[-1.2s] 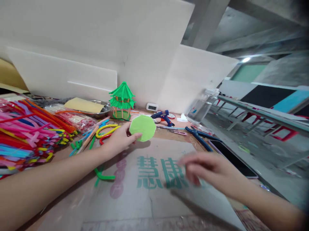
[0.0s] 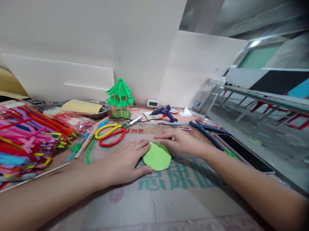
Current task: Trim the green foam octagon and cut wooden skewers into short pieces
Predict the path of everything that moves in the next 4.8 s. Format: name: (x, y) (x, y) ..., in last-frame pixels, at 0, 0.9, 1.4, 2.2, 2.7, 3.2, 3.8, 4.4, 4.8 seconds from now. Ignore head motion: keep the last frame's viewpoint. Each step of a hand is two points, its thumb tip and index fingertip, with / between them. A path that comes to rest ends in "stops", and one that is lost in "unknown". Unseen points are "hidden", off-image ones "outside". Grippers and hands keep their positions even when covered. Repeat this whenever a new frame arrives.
bunch of wooden skewers: hidden hidden hidden hidden (86, 125) (92, 125) (108, 116) (150, 114) (148, 121)
left hand: (153, 172)/(154, 145) (152, 170)/(152, 146) (130, 139)/(128, 141) (79, 117)/(79, 112) (90, 117)/(91, 113) unknown
right hand: (160, 141)/(153, 139) (165, 156)/(155, 142) (168, 135)/(170, 139) (145, 138)/(141, 138) (92, 125)/(97, 123) (103, 125)/(110, 129) (123, 112)/(122, 114) (161, 106)/(156, 108) (154, 114)/(153, 119)

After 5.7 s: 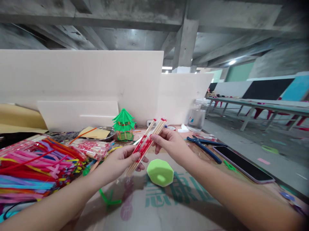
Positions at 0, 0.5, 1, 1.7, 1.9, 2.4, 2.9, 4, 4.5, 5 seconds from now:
bunch of wooden skewers: (144, 146) (135, 133) (142, 142) (142, 151) (141, 145) (146, 139) (143, 135) (135, 131) (140, 140) (140, 138)
left hand: (144, 154)/(145, 154) (131, 142)/(127, 149) (138, 153)/(136, 160) (141, 163)/(144, 162) (133, 153)/(132, 157) (121, 146)/(123, 146) (127, 137)/(127, 140) (116, 132)/(120, 131) unknown
right hand: (150, 136)/(151, 139) (161, 123)/(158, 121) (154, 133)/(150, 133) (147, 142)/(144, 144) (152, 134)/(151, 138) (162, 122)/(157, 129) (161, 130)/(159, 130) (155, 137)/(155, 142) (157, 136)/(156, 138) (159, 134)/(157, 136)

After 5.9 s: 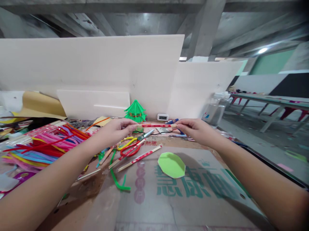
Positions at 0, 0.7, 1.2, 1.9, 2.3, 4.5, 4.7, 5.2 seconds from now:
bunch of wooden skewers: (154, 126) (154, 136) (157, 130) (159, 130) (158, 129) (152, 139) (151, 134) (138, 122)
left hand: (138, 125)/(138, 129) (143, 139)/(140, 144) (132, 130)/(130, 135) (134, 128)/(134, 129) (136, 129)/(136, 131) (132, 122)/(125, 131) (135, 119)/(128, 129) (124, 110)/(132, 113)
right hand: (176, 126)/(172, 129) (168, 135)/(163, 138) (178, 128)/(183, 136) (180, 131)/(185, 138) (178, 131)/(180, 137) (205, 162)/(193, 150) (159, 147)/(154, 134) (132, 123)/(132, 130)

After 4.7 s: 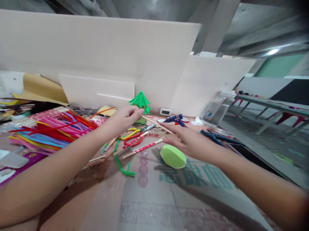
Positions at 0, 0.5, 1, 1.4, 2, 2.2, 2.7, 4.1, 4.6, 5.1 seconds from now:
bunch of wooden skewers: (158, 125) (146, 113) (160, 118) (166, 112) (169, 113) (173, 107) (176, 115) (158, 131) (126, 119) (169, 133)
skewer pair in red-printed wrapper: hidden hidden hidden hidden hidden (154, 122) (153, 116) (150, 147) (150, 147) (153, 141)
left hand: (144, 109)/(136, 120) (133, 100)/(139, 103) (124, 125)/(122, 128) (133, 128)/(132, 129) (152, 125)/(158, 112) (153, 125)/(154, 119) (143, 113)/(139, 116) (124, 127)/(118, 126) (125, 124)/(119, 125) (137, 145)/(137, 146)
right hand: (165, 139)/(160, 126) (141, 113)/(139, 121) (155, 116)/(151, 127) (159, 115)/(156, 123) (155, 123)/(153, 122) (165, 119)/(161, 120) (172, 123)/(176, 132) (158, 137)/(162, 143) (128, 128)/(127, 129) (166, 128)/(164, 131)

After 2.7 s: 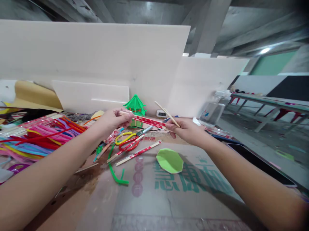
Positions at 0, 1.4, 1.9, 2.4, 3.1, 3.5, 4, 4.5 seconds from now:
bunch of wooden skewers: (170, 117) (153, 134) (120, 123) (162, 137) (155, 140) (152, 143) (147, 148) (167, 136)
skewer pair in red-printed wrapper: (144, 120) (140, 153) (140, 153) (143, 146) (137, 128) (129, 135) (129, 138) (130, 143)
left hand: (135, 116)/(131, 120) (119, 132)/(113, 131) (119, 128)/(114, 130) (131, 150)/(132, 151) (136, 118)/(131, 122) (139, 115)/(141, 119) unknown
right hand: (165, 126)/(170, 135) (153, 140)/(158, 147) (122, 132)/(121, 134) (159, 131)/(157, 134) (152, 149)/(149, 150) (149, 153)/(146, 155) (145, 160)/(140, 161) (154, 140)/(154, 145)

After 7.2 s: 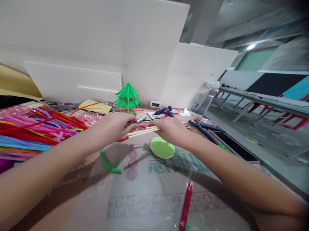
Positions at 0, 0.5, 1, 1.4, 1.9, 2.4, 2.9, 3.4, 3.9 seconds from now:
bunch of wooden skewers: (147, 131) (202, 211) (190, 149) (158, 131) (162, 149) (189, 109) (211, 81) (158, 124) (173, 108)
skewer pair in red-printed wrapper: (139, 131) (142, 125) (141, 130) (142, 116) (147, 124) (144, 120) hidden hidden hidden
empty red-printed plastic wrapper: (186, 205) (194, 220) hidden hidden hidden hidden hidden hidden hidden
left hand: (136, 126)/(134, 127) (130, 121)/(126, 124) (132, 126)/(133, 127) (138, 108)/(139, 100) (150, 120)/(151, 129) (149, 122)/(149, 130) (132, 112)/(132, 118) (124, 129)/(118, 128) (116, 138)/(114, 135)
right hand: (154, 127)/(147, 126) (214, 212)/(211, 209) (178, 141)/(169, 137) (159, 135)/(150, 133) (157, 145)/(152, 146) (163, 117)/(154, 117) (225, 55)/(205, 71) (151, 125)/(151, 136) (164, 113)/(158, 118)

